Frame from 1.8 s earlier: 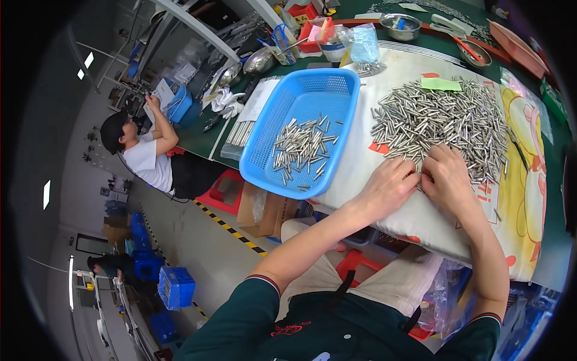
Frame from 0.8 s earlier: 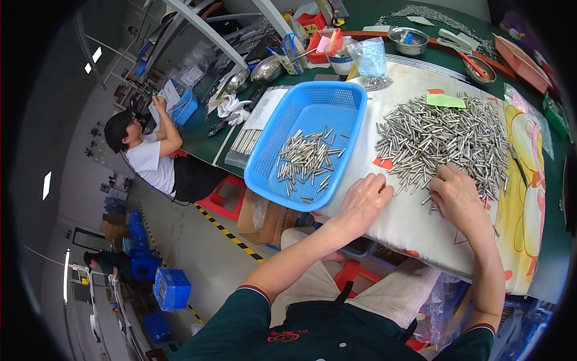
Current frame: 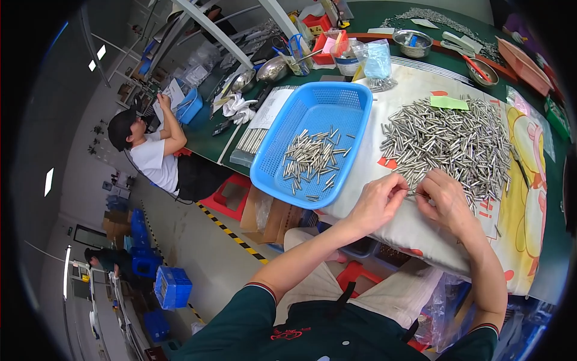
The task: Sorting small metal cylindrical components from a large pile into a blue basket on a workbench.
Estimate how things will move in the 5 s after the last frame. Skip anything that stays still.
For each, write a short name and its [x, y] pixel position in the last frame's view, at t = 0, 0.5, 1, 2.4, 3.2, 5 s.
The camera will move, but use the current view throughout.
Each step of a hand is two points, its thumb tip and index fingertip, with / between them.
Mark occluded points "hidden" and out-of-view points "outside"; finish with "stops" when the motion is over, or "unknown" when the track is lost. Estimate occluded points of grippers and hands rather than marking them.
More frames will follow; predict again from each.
bunch of small silver metal pins: hidden [414, 185] [408, 166] [406, 161] [411, 166] [410, 168]
left hand: [401, 193]/[400, 190] [406, 189]/[407, 186] [399, 172]/[403, 167] [400, 161]/[403, 155] [406, 170]/[410, 162] [410, 175]/[407, 162]
right hand: [420, 199]/[423, 195] [418, 189]/[422, 186] [413, 169]/[414, 165] [412, 168]/[412, 159] [414, 172]/[413, 164] [415, 169]/[412, 164]

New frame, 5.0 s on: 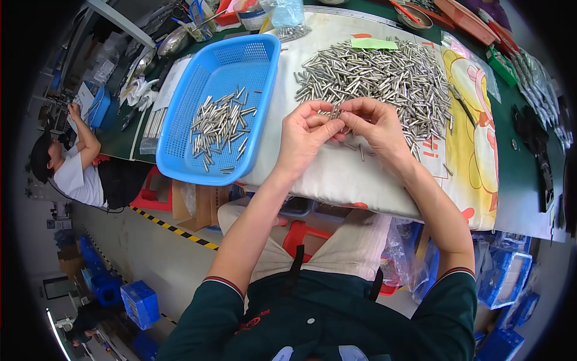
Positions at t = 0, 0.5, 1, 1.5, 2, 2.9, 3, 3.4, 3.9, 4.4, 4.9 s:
bunch of small silver metal pins: [335, 115] [343, 126] [372, 124] [365, 118] [365, 117] [366, 127] [365, 127] [335, 104] [334, 133] [333, 138] [332, 141]
left hand: [337, 121]/[331, 108] [347, 135]/[343, 108] [367, 132]/[371, 106] [363, 126]/[370, 115] [363, 123]/[369, 116] [365, 135]/[373, 125] [365, 134]/[373, 124] [325, 100]/[335, 98] [333, 135]/[342, 133] [335, 148]/[343, 137] [335, 150]/[340, 141]
right hand: [342, 114]/[337, 110] [340, 116]/[345, 129] [355, 103]/[366, 127] [347, 119]/[370, 134] [347, 121]/[368, 136] [345, 122]/[369, 138] [345, 119]/[369, 139] [359, 103]/[356, 125] [342, 124]/[337, 123] [344, 123]/[339, 121] [353, 112]/[347, 112]

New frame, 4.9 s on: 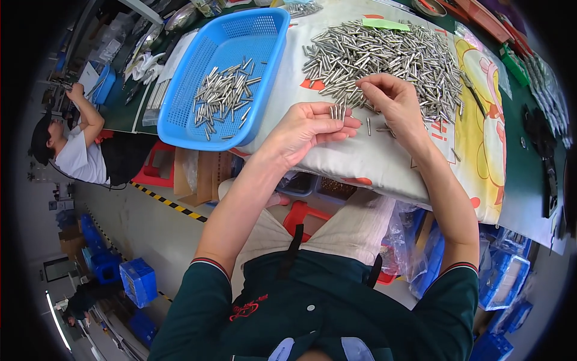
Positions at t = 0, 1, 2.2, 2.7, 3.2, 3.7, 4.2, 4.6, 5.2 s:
small dark metal hand tool: [473, 93] [473, 93] [473, 93] [472, 91] [480, 80] [360, 93] [341, 108] [339, 110] [337, 113]
single silver metal pin: hidden hidden [327, 102] [312, 128] [316, 128] stops
left hand: [340, 122]/[347, 114] [199, 88]/[196, 72] [316, 109]/[323, 99] [307, 130]/[308, 125] [307, 132]/[307, 131] stops
right hand: [361, 85]/[355, 86] [351, 112]/[352, 108] [352, 113]/[350, 105] [469, 92]/[471, 89] [471, 74]/[475, 72] [376, 53]/[362, 77] [351, 61]/[345, 97] unknown

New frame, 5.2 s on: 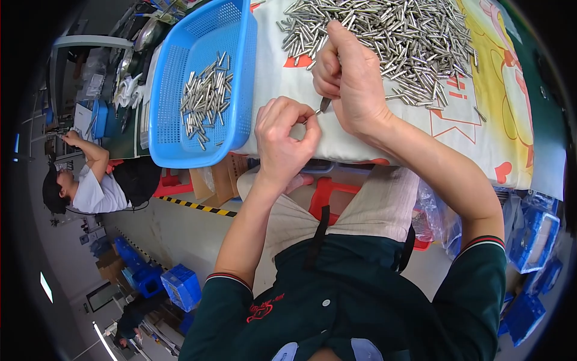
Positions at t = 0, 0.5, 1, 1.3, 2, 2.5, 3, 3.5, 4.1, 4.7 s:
small dark metal hand tool: [331, 89] [328, 89] [372, 48] [437, 40] [492, 44] stops
single silver metal pin: [316, 113] [316, 113] [315, 114] [320, 108] [325, 91] hidden hidden hidden hidden hidden
left hand: [305, 117]/[305, 118] [306, 120]/[306, 121] [306, 122]/[305, 123] [313, 120]/[313, 111] [310, 93]/[316, 86] [316, 104]/[323, 94] [301, 111]/[302, 107] [301, 103]/[304, 98] [330, 63]/[330, 51] [329, 61]/[338, 57]
right hand: [332, 24]/[339, 68] [327, 26]/[336, 71] [374, 6]/[365, 53] outside/[471, 6] [390, 84]/[380, 81] [354, 99]/[354, 95] [356, 108]/[360, 104] [340, 91]/[341, 89] [345, 63]/[343, 55] [343, 63]/[348, 66]

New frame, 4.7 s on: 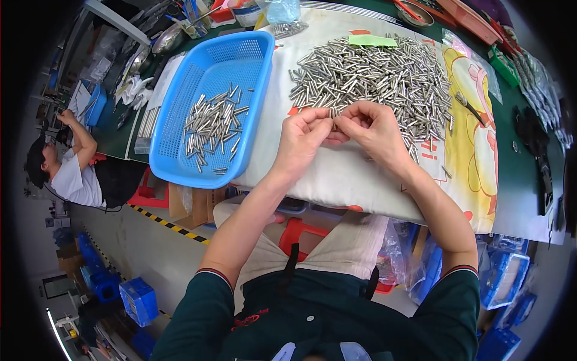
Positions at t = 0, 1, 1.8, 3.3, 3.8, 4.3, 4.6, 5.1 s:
bunch of small silver metal pins: [334, 116] [333, 123] [338, 128] [358, 125] [355, 115] [352, 113] [334, 106] [341, 112]
left hand: [327, 119]/[335, 115] [340, 132]/[342, 115] [339, 136]/[340, 112] [357, 133]/[368, 119] [357, 123]/[362, 117] [354, 117]/[363, 108] [336, 108]/[342, 107] [339, 114]/[349, 117]
right hand: [339, 122]/[341, 124] [341, 124]/[337, 119] [342, 128]/[341, 128] [355, 118]/[351, 123] [351, 120]/[351, 124] [348, 121]/[346, 126] [356, 114]/[351, 108] [350, 120]/[349, 111]

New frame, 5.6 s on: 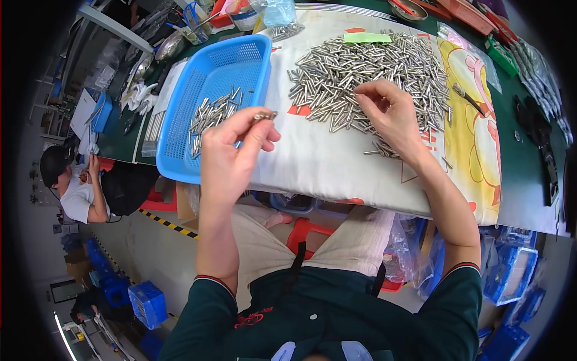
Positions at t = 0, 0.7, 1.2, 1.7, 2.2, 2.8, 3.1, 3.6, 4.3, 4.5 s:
bunch of small silver metal pins: [265, 116] [311, 148] [317, 148] [322, 148] [326, 151] [325, 152] [329, 156] [331, 155] stops
left hand: [262, 122]/[269, 114] [307, 153]/[321, 150] [317, 154]/[327, 153] [320, 152]/[331, 148] [329, 154]/[339, 158] [329, 155]/[338, 160] [332, 157]/[340, 161] [330, 158]/[338, 162] [333, 161]/[340, 164] [332, 160]/[342, 157]
right hand: [359, 99]/[357, 94] [357, 101]/[356, 96] [359, 102]/[357, 97] [340, 124]/[337, 121] [331, 146]/[329, 142] [330, 148]/[330, 144] [327, 147]/[331, 145] [332, 138]/[334, 138] [324, 146]/[328, 145] [330, 131]/[334, 133]

